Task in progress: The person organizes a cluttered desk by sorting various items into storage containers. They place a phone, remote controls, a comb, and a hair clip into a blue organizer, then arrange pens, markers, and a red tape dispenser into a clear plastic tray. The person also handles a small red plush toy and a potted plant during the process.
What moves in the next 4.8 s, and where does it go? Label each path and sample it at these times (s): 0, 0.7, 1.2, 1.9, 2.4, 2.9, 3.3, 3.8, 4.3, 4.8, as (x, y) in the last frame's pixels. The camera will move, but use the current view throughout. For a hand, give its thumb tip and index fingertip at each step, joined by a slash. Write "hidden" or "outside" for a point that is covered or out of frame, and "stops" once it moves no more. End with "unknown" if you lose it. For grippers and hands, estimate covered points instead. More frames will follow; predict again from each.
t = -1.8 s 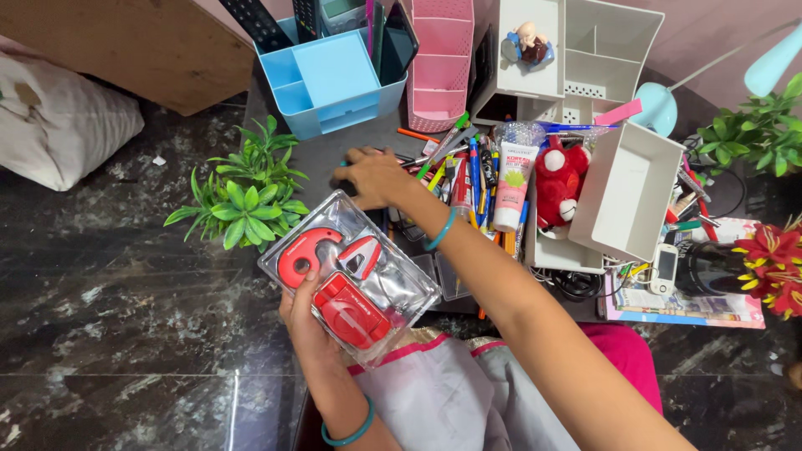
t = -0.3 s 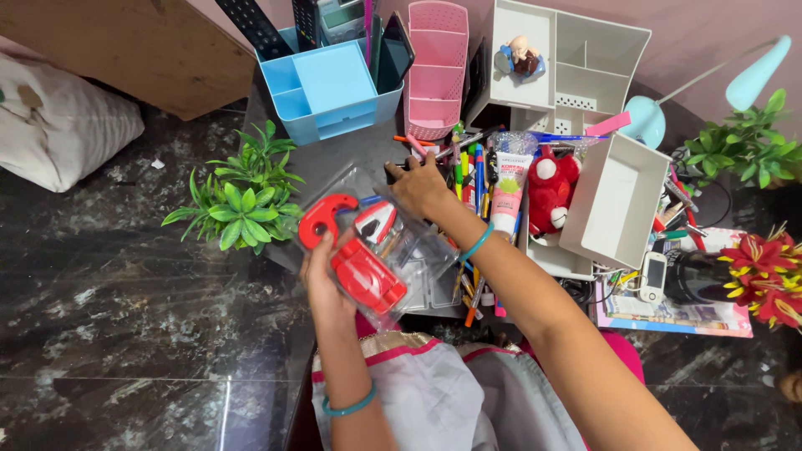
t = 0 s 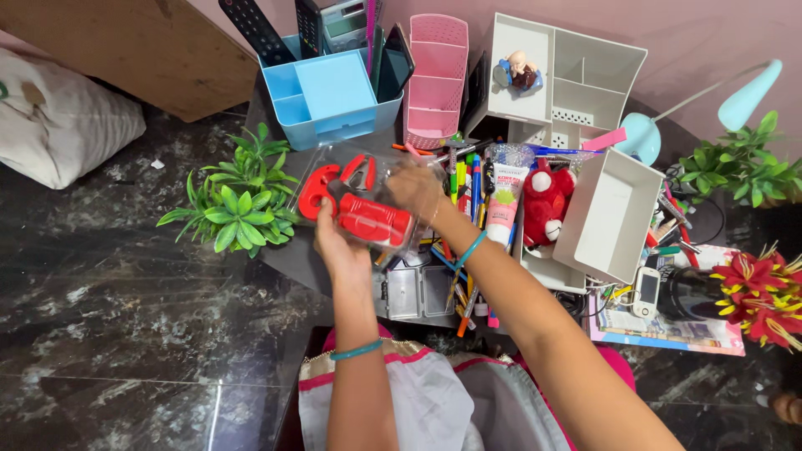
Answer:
clear plastic tray with red stationery: (361, 204) (352, 168) stops
left hand: (321, 202)/(333, 193) (326, 186)/(335, 179) (360, 181)/(355, 186) (355, 195)/(378, 205) (354, 199)/(381, 205) (366, 201)/(379, 205) (372, 202)/(383, 205) (385, 202)/(383, 205) (396, 216)/(387, 214) (402, 220)/(392, 217)
right hand: (388, 197)/(400, 194) (395, 200)/(383, 159) (392, 209)/(400, 179) (401, 202)/(414, 157) (410, 228)/(424, 181) (436, 192)/(436, 166) (473, 217)/(470, 194) (418, 331)/(437, 292) (420, 301)/(428, 266) (470, 293)/(508, 270)

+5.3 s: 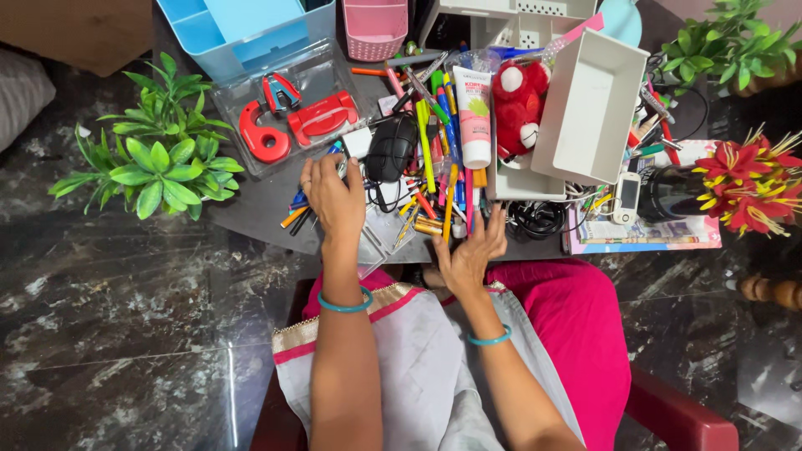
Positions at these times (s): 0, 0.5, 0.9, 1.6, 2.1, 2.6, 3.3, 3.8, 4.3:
small pink and white staple box: hidden hidden hidden hidden (375, 101) (299, 71) stops
black wired mouse: (390, 148) (390, 148) (376, 147) (362, 150) (362, 150) (362, 150) (362, 150) (378, 133) (357, 153)
left hand: (352, 162)/(339, 158) (349, 161)/(336, 156) (304, 165)/(291, 158) (325, 163)/(283, 135) (339, 164)/(299, 138) (337, 161)/(299, 137) (339, 177)/(329, 170) (344, 214)/(312, 178) (367, 231)/(302, 169)
right hand: (435, 236)/(481, 211) (429, 243)/(474, 216) (392, 177)/(393, 162) (386, 102)/(366, 94) (383, 111)/(373, 88) (308, 56)/(321, 63) (379, 222)/(369, 190) (353, 174)/(338, 165) (350, 190)/(335, 165)

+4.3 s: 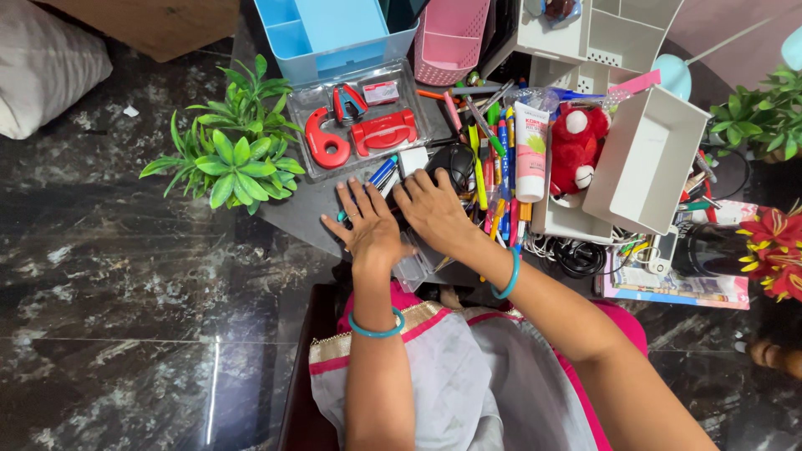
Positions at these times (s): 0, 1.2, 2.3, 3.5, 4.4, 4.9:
small clear case with printed label: hidden (402, 124) (372, 92) (313, 108) stops
left hand: (417, 252)/(363, 184) (416, 238)/(361, 180) (409, 206)/(348, 160) (390, 199)/(352, 160) (416, 186)/(412, 155) (430, 190)/(428, 173)
right hand: (412, 211)/(402, 185) (412, 136)/(412, 113) (392, 101)/(381, 90) (428, 139)/(421, 118) (486, 189)/(474, 146) (442, 191)/(436, 147)

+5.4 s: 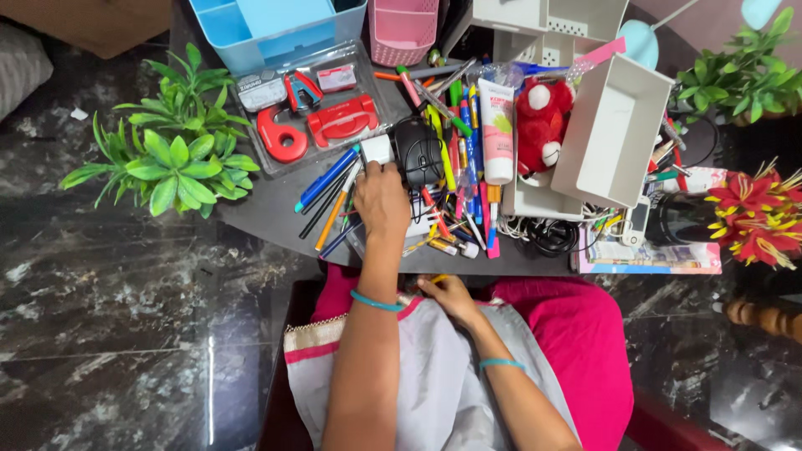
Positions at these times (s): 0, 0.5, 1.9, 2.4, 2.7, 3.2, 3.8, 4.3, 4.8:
small flat grey-white case: hidden hidden hidden (406, 182) (371, 168) (359, 157) (374, 158) (386, 170) (310, 142)
blue and white eraser: hidden hidden hidden hidden (379, 182) (372, 179) (386, 181) (400, 193) (367, 79)
yellow pen: (437, 279) (480, 270) (474, 236) (476, 232) (472, 230) (475, 232) (465, 226) (490, 239) hidden
left hand: (395, 188)/(392, 177) (409, 192)/(391, 173) (421, 193)/(403, 162) (406, 188)/(407, 166) (364, 183)/(359, 169) (354, 167)/(356, 154) (368, 169)/(370, 158) (379, 181)/(380, 168) (309, 154)/(308, 145)
right hand: (418, 286)/(423, 289) (464, 270)/(461, 265) (432, 244)/(441, 225) (431, 243)/(433, 222) (429, 246)/(436, 224) (425, 255)/(451, 230) (427, 258)/(464, 230) (415, 208)/(432, 170) (377, 91)/(382, 61)

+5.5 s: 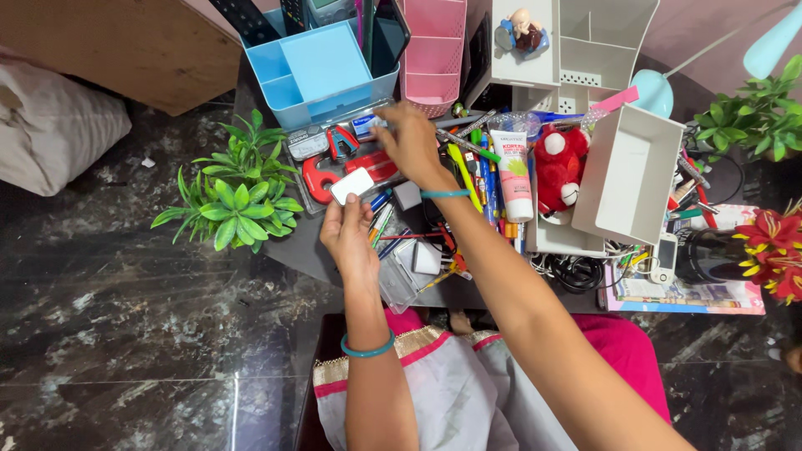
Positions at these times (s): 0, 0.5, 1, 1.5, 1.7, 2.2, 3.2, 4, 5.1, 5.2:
small clear case with printed label: (308, 145) (308, 145) (308, 145) (308, 145) (308, 145) (308, 145) (345, 113) (353, 191) (340, 197) (341, 197)
small flat grey-white case: (352, 185) (371, 131) (360, 116) (364, 116) (364, 116) (364, 116) hidden (363, 116) (292, 142) (292, 141)
left hand: (352, 196)/(351, 190) (353, 199)/(327, 189) (334, 207)/(316, 203) (334, 209)/(318, 209) (337, 211)/(318, 209) (332, 212)/(312, 211) (337, 217)/(314, 211) (343, 205)/(329, 195) (326, 208)/(312, 199) (326, 208)/(313, 199)
right hand: (373, 134)/(376, 115) (385, 132)/(382, 120) (381, 121)/(371, 117) (417, 178)/(417, 152) (417, 177)/(416, 158) (398, 165)/(399, 140) (358, 137)/(352, 112) (372, 139)/(369, 109) (308, 153)/(293, 143) (310, 153)/(294, 142)

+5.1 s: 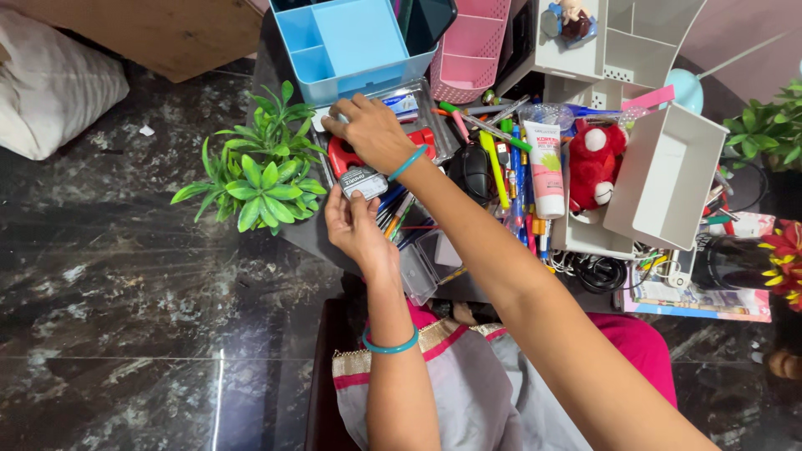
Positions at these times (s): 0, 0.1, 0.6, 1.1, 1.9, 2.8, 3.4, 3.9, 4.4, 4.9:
small clear case with printed label: (363, 183) (365, 183) (374, 167) (409, 106) (410, 106) (414, 116) stops
light grey plastic drawer: (667, 175) (667, 175) (667, 175) (667, 175) (667, 175) (667, 175) (667, 175) (664, 189) (655, 197) (528, 257)
left hand: (355, 194)/(340, 183) (356, 194)/(341, 183) (366, 187)/(349, 170) (364, 192)/(352, 180) (354, 197)/(345, 186) (479, 234)/(470, 221) (531, 346)/(528, 314) (564, 348)/(568, 313) (579, 345)/(565, 301) (556, 335)/(538, 281)
right hand: (342, 133)/(326, 121) (344, 134)/(328, 120) (395, 162)/(388, 143) (428, 98)/(435, 93) (425, 128)/(429, 103) (562, 318)/(560, 308) (542, 334)/(545, 316) (690, 299)/(735, 285) (683, 309)/(704, 305) (627, 384)/(673, 358)

